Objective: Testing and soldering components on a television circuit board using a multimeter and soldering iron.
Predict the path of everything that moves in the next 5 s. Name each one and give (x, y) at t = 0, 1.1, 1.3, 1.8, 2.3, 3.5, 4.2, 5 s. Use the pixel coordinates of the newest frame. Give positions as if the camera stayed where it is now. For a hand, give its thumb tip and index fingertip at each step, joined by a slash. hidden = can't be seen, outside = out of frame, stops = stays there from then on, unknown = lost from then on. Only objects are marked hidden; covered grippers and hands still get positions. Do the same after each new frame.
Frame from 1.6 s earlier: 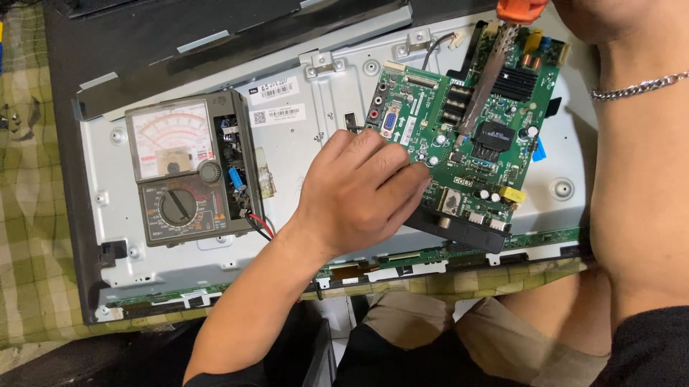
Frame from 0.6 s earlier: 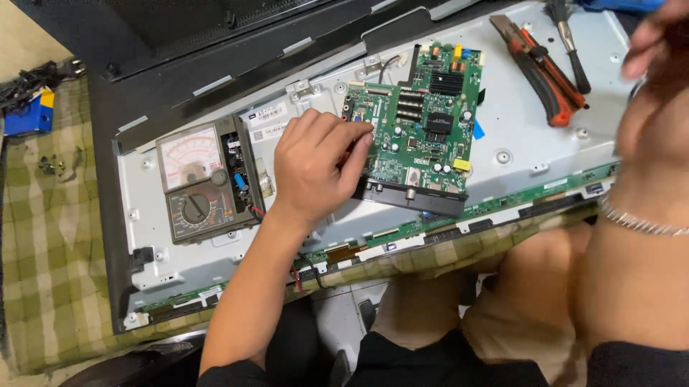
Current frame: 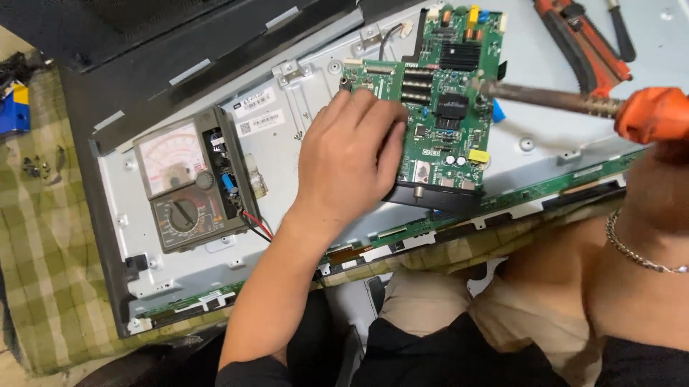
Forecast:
orange-handled soldering iron: (603, 106) (536, 135) (537, 135) (535, 134) (536, 132) (542, 140) (556, 142) (566, 142)
left hand: (397, 120)/(400, 114) (405, 120)/(407, 116) (404, 119)/(407, 116) (403, 124)/(406, 119) (405, 131)/(404, 119) (407, 133)/(406, 125) (401, 130)/(402, 117) (397, 131)/(401, 121)
right hand: outside/(656, 144) (611, 123)/(585, 116) (613, 124)/(589, 117) (612, 127)/(587, 118) (612, 123)/(588, 119) (617, 127)/(593, 123) (606, 123)/(607, 119) (608, 129)/(623, 122)

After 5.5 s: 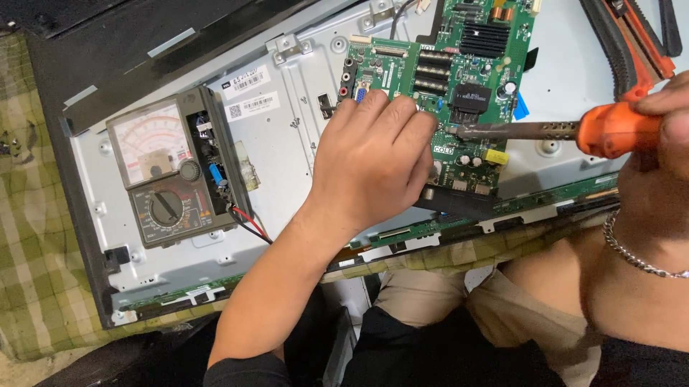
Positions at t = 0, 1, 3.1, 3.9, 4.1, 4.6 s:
orange-handled soldering iron: (576, 131) (563, 116) hidden hidden hidden hidden
red solder wire spool: hidden hidden hidden (367, 124) (375, 114) (379, 112)
left hand: (419, 133)/(423, 120) (420, 138)/(427, 119) (397, 95)/(402, 93) (402, 87)/(399, 91) (413, 76)/(410, 77) (427, 81)/(422, 79)
right hand: (615, 100)/(636, 106) (673, 95)/(635, 90) unknown

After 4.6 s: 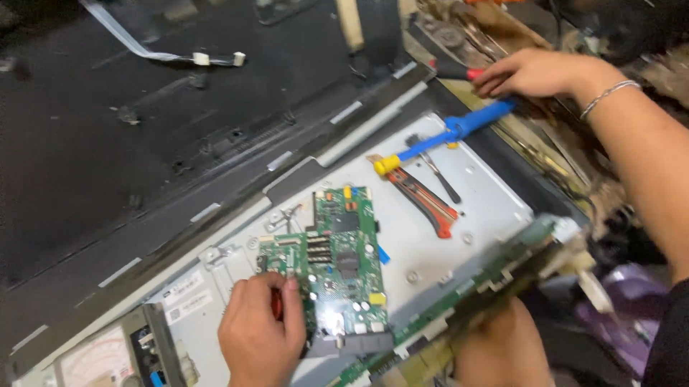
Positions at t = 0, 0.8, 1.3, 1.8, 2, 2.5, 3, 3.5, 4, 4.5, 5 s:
red solder wire spool: (277, 304) (238, 321) (216, 330) stops
blue desoldering pump: (461, 127) (423, 194) (399, 228) stops
black multimeter probe with lead: hidden hidden hidden outside outside outside outside outside (431, 306) (372, 300) (366, 301)
left hand: (289, 286)/(284, 286) (249, 315)/(211, 306) outside outside outside outside outside outside outside (276, 329)/(263, 284) (317, 332)/(295, 274)
right hand: (511, 90)/(479, 85) (462, 220)/(465, 190) outside outside outside outside outside outside (379, 310)/(372, 302) (339, 313)/(337, 307) (335, 307)/(332, 304)

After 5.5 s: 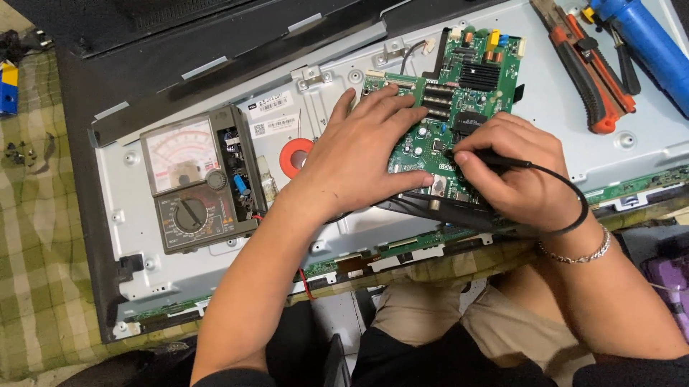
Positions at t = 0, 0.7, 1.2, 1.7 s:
black multimeter probe with lead: (502, 160) (510, 146) stops
right hand: (462, 157)/(465, 152) (473, 146)/(474, 146) stops

